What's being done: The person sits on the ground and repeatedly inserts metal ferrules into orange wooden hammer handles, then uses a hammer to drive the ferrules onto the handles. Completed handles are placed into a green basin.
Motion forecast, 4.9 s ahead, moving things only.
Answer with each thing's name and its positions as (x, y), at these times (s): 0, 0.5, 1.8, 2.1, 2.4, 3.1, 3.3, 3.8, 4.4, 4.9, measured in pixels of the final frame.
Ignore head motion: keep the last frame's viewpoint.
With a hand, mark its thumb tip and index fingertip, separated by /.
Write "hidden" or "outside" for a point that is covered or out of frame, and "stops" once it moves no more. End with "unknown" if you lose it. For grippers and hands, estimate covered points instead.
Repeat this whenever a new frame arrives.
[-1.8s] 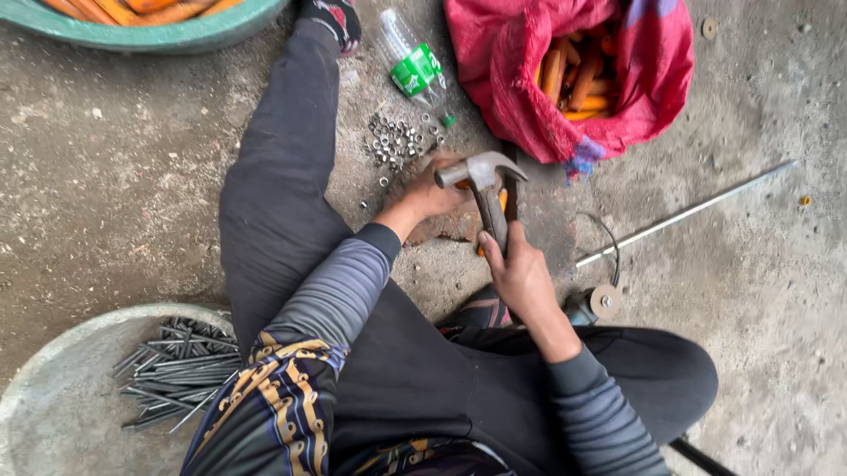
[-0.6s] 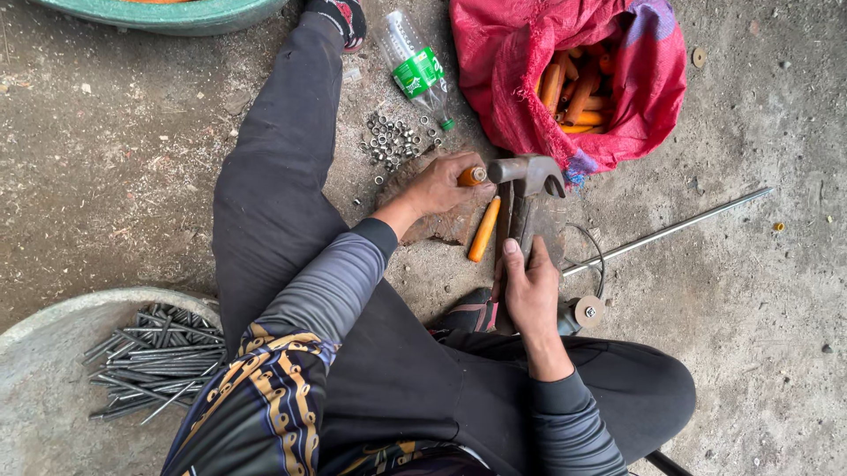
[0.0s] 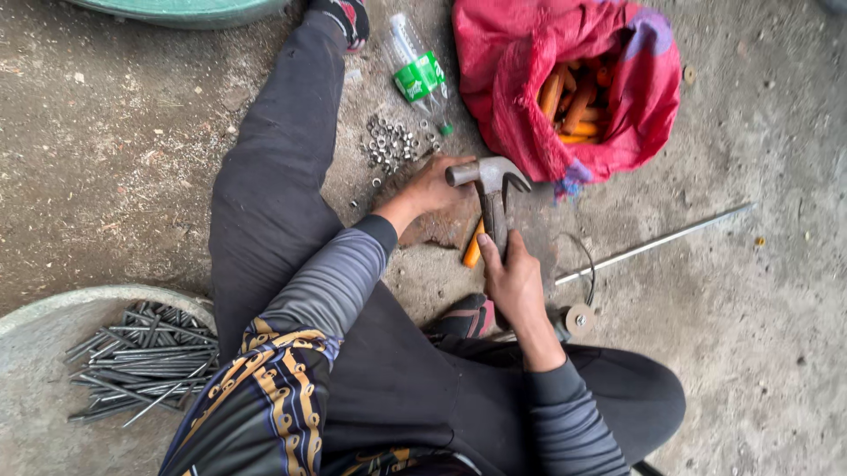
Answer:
claw hammer: (494, 214) (488, 218) (526, 215) (526, 216) (493, 212) (514, 223) (523, 234) (471, 246) (521, 217) (538, 220)
left hand: (477, 188)/(483, 169) (474, 189)/(479, 172) (486, 179)/(479, 167) (487, 189)/(480, 178) (483, 188)/(489, 169) (481, 183)/(470, 159) (483, 165)/(468, 136) (484, 138)/(504, 147) (483, 183)/(479, 174) (472, 188)/(468, 180)
right hand: (483, 234)/(501, 244) (478, 237)/(498, 247) (514, 236)/(512, 252) (509, 240)/(511, 251) (479, 232)/(496, 241) (507, 234)/(497, 247) (518, 234)/(501, 252) (454, 238)/(460, 254) (498, 225)/(498, 237) (513, 242)/(522, 252)

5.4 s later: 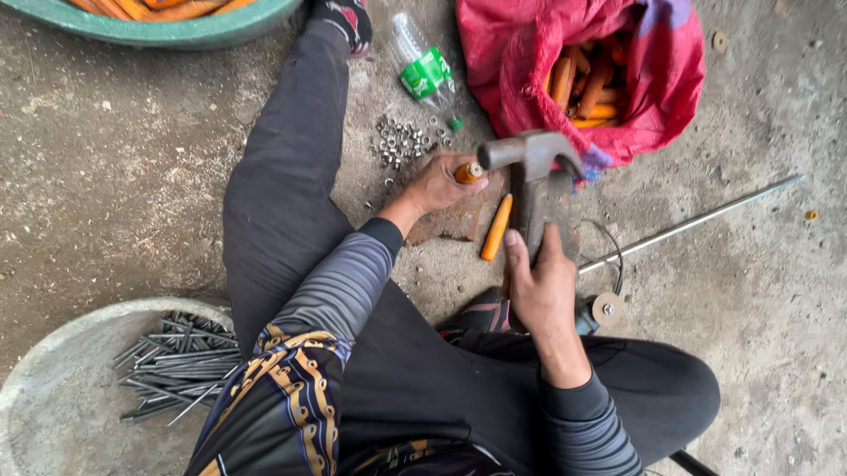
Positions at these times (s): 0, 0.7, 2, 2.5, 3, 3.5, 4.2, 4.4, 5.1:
claw hammer: (532, 212) (513, 231) (468, 226) stops
orange wooden handle with ferrule: (466, 175) (428, 144) hidden hidden hidden outside stops
orange-brown wooden handle: hidden hidden hidden hidden hidden (591, 112) (564, 211) (569, 214) (553, 208)
small metal ferrule: hidden hidden hidden hidden (396, 137) (439, 149) (542, 178) (540, 184) (539, 174)
left hand: (484, 191)/(483, 180) (437, 129)/(430, 136) (394, 174)/(398, 160) (397, 156)/(389, 141) (403, 144)/(396, 135) (452, 105)/(455, 97) (537, 172)/(542, 167) (531, 180)/(538, 172) (547, 187)/(547, 154)
right hand: (508, 243)/(523, 251) (501, 233)/(509, 253) (541, 182)/(544, 190) (587, 160)/(591, 153) (574, 152)/(583, 133) (595, 123)/(590, 116) (562, 220)/(565, 209) (564, 224)/(569, 221) (547, 218)/(547, 205)

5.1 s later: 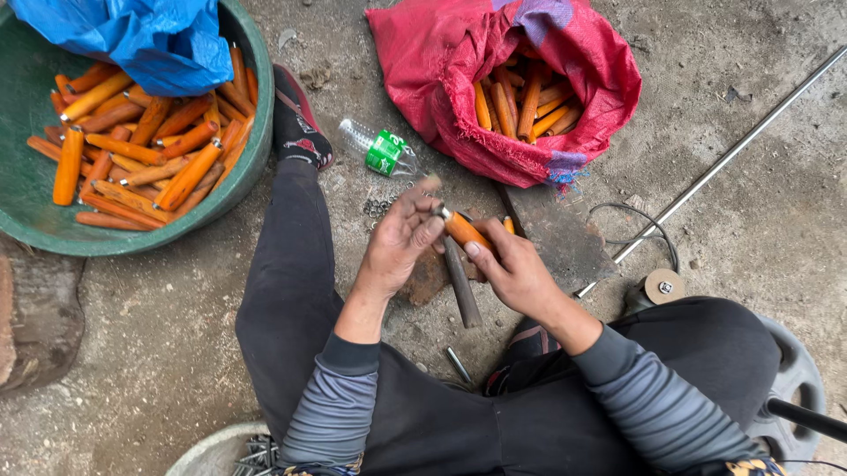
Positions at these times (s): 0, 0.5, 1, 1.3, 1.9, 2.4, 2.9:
claw hammer: (457, 271) (455, 243) (498, 199) (453, 238) (470, 228) (479, 224) (482, 224)
orange-brown wooden handle: (471, 237) (416, 204) (432, 214) (435, 212) (442, 207) stops
small metal ferrule: (443, 213) (422, 193) (438, 207) (441, 205) (448, 201) (448, 198) hidden
left hand: (443, 227)/(439, 194) (435, 201)/(426, 196) (451, 208)/(437, 214) (455, 211)/(449, 196) (454, 208)/(452, 192) stops
right hand: (465, 250)/(468, 234) (448, 269)/(471, 236) (497, 234)/(500, 234) (465, 261)/(482, 253) (478, 259)/(491, 259) (479, 255)/(498, 253) (479, 257)/(499, 258)

